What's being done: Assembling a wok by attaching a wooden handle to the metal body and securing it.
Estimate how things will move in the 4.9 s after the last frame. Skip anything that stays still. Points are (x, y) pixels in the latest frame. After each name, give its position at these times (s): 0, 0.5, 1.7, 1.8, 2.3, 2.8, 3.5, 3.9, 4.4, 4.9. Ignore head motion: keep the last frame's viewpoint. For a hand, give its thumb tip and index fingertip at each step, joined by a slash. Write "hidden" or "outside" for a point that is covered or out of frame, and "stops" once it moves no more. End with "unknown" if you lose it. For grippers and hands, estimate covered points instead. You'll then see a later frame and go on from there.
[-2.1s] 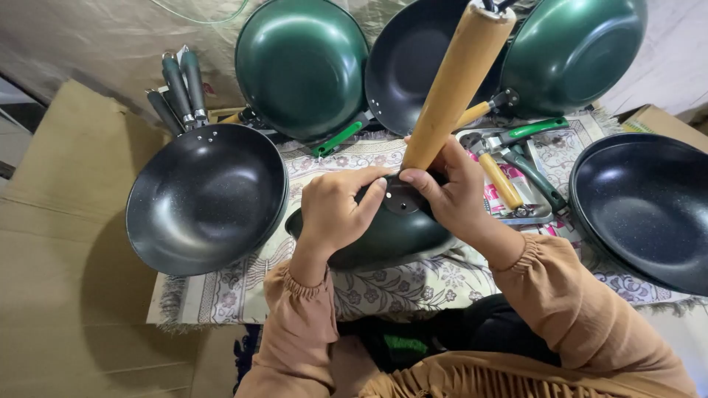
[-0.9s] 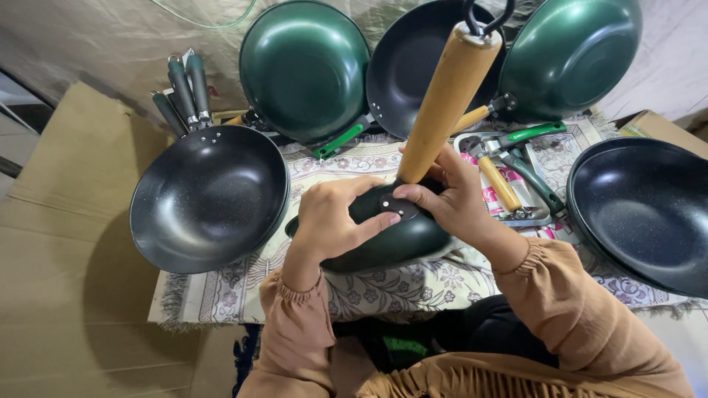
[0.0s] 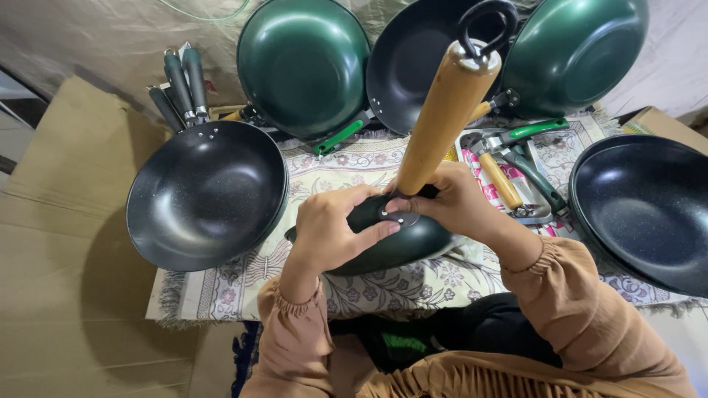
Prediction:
dark green wok body: (379, 239) (376, 243) (372, 244) (368, 242) (368, 238) (363, 239) (363, 238) stops
wooden handle with black hanging loop: (445, 122) (437, 142) (418, 142) (414, 138) (422, 111) (412, 132) (413, 173) (419, 164) (413, 161) (405, 162)
left hand: (394, 225)/(381, 198) (390, 234)/(378, 213) (386, 235)/(373, 213) (381, 231)/(368, 210) (375, 222)/(368, 204) (359, 212)/(368, 205) (366, 223)/(365, 213) (362, 216)/(363, 205) stops
right hand: (388, 209)/(392, 198) (385, 218)/(385, 205) (378, 222)/(379, 203) (374, 219)/(375, 201) (372, 214)/(373, 198) (371, 217)/(371, 200) (372, 224)/(374, 206) (417, 213)/(408, 186) (402, 219)/(393, 194) (396, 215)/(388, 197)

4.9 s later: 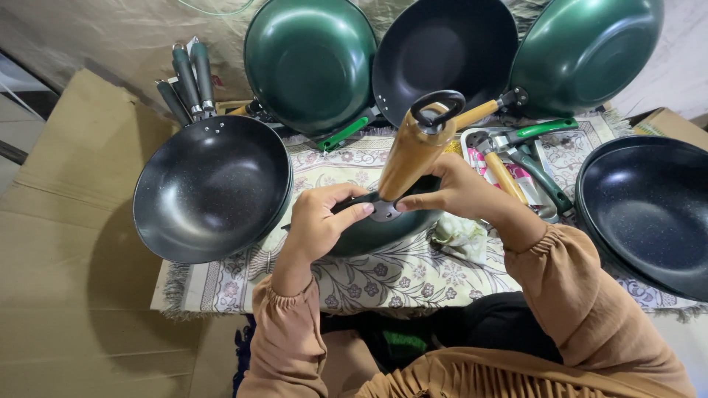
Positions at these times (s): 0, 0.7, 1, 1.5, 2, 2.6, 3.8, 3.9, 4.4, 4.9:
wooden handle with black hanging loop: (414, 155) (413, 151) (413, 153) (423, 153) (427, 154) (417, 154) (412, 171) stops

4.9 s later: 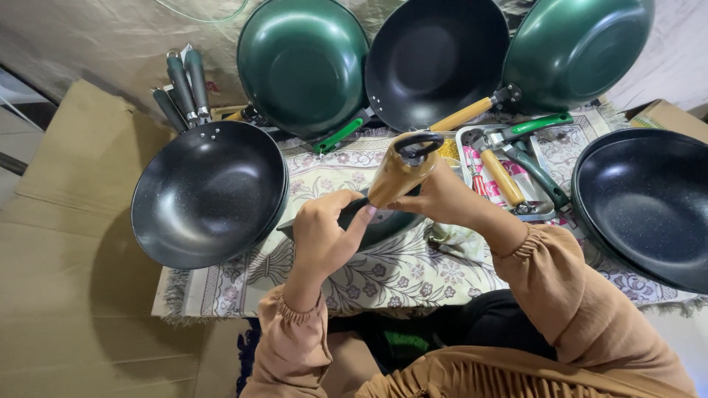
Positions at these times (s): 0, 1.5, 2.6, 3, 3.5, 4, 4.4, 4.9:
dark green wok body: (371, 227) (377, 198) (375, 201) stops
wooden handle with black hanging loop: (399, 172) (351, 145) (369, 151) (373, 152) (376, 156) (380, 156) stops
left hand: (374, 202)/(366, 207) (348, 190)/(346, 201) (350, 193)/(346, 209) (352, 193)/(350, 208) stops
right hand: (387, 208)/(384, 185) (445, 191)/(445, 190) (443, 201)/(445, 197) (444, 201)/(442, 198) (445, 198)/(441, 196) (446, 169)/(440, 162) (441, 197)/(437, 193) (441, 203)/(440, 199)

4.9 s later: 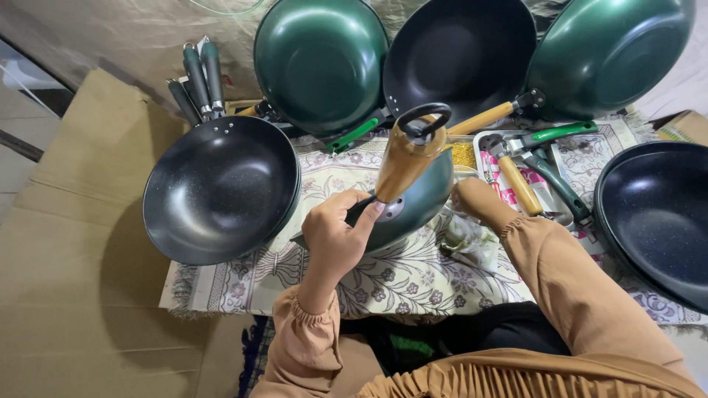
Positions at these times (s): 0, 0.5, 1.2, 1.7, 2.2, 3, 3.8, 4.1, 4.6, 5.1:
dark green wok body: (403, 208) (402, 208) (404, 210) (387, 214) (386, 214) (386, 216) (386, 216) (394, 212) stops
wooden handle with black hanging loop: (408, 158) (407, 160) (409, 170) (381, 157) (380, 157) (381, 168) (387, 168) (390, 171) stops
right hand: (458, 206)/(457, 202) (460, 204)/(459, 201) (470, 133)/(471, 124) (408, 199)/(390, 200) (410, 202)/(396, 201) (412, 201)/(397, 204) (414, 200)/(398, 205) (421, 175)/(412, 163) (389, 161)/(394, 153) (420, 165)/(411, 159)

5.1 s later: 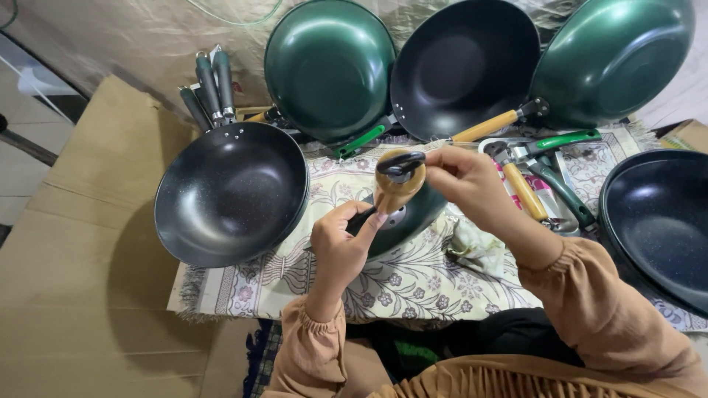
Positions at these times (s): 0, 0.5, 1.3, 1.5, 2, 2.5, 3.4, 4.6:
wooden handle with black hanging loop: (398, 181) (402, 182) (402, 188) (404, 190) (405, 191) (404, 186) (385, 186) (383, 189)
right hand: (425, 173)/(416, 167) (395, 210)/(396, 205) (400, 214)/(394, 205) (398, 215)/(396, 205) (401, 217)/(399, 206) (401, 215)/(394, 203) (418, 224)/(412, 223) (416, 226)/(411, 224)

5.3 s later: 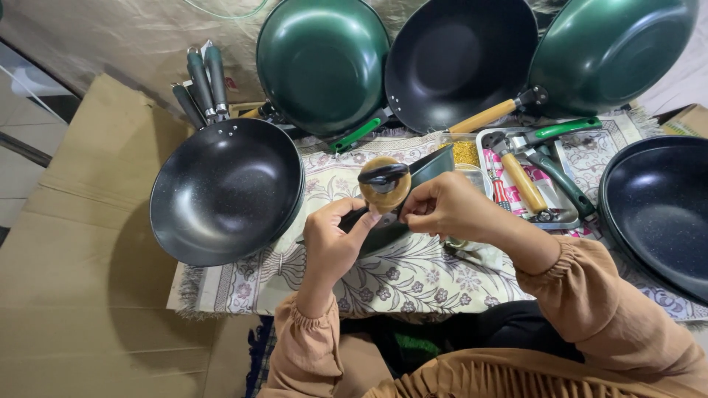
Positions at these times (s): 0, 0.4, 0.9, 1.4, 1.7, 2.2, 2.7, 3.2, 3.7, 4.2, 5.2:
wooden handle with black hanging loop: (385, 186) (397, 193) (405, 200) (412, 216) (417, 218) (413, 214) (423, 219) (409, 217) (394, 203) (407, 204) (409, 205)
left hand: (376, 206)/(374, 216) (381, 209)/(377, 221) (380, 212)/(375, 224) (385, 221)/(377, 231) (386, 224)/(378, 230) (385, 223)/(377, 230) (387, 223)/(380, 229) (384, 222)/(377, 232) (379, 217)/(374, 227) (383, 217)/(375, 227) (384, 214)/(378, 225)
right hand: (408, 221)/(405, 221) (415, 216)/(410, 211) (379, 178)/(378, 169) (390, 231)/(391, 229) (387, 231)/(391, 228) (386, 231)/(390, 226) (383, 234)/(385, 231) (391, 214)/(393, 212) (390, 163)/(401, 164) (384, 185)/(395, 181) (393, 180)/(400, 181)

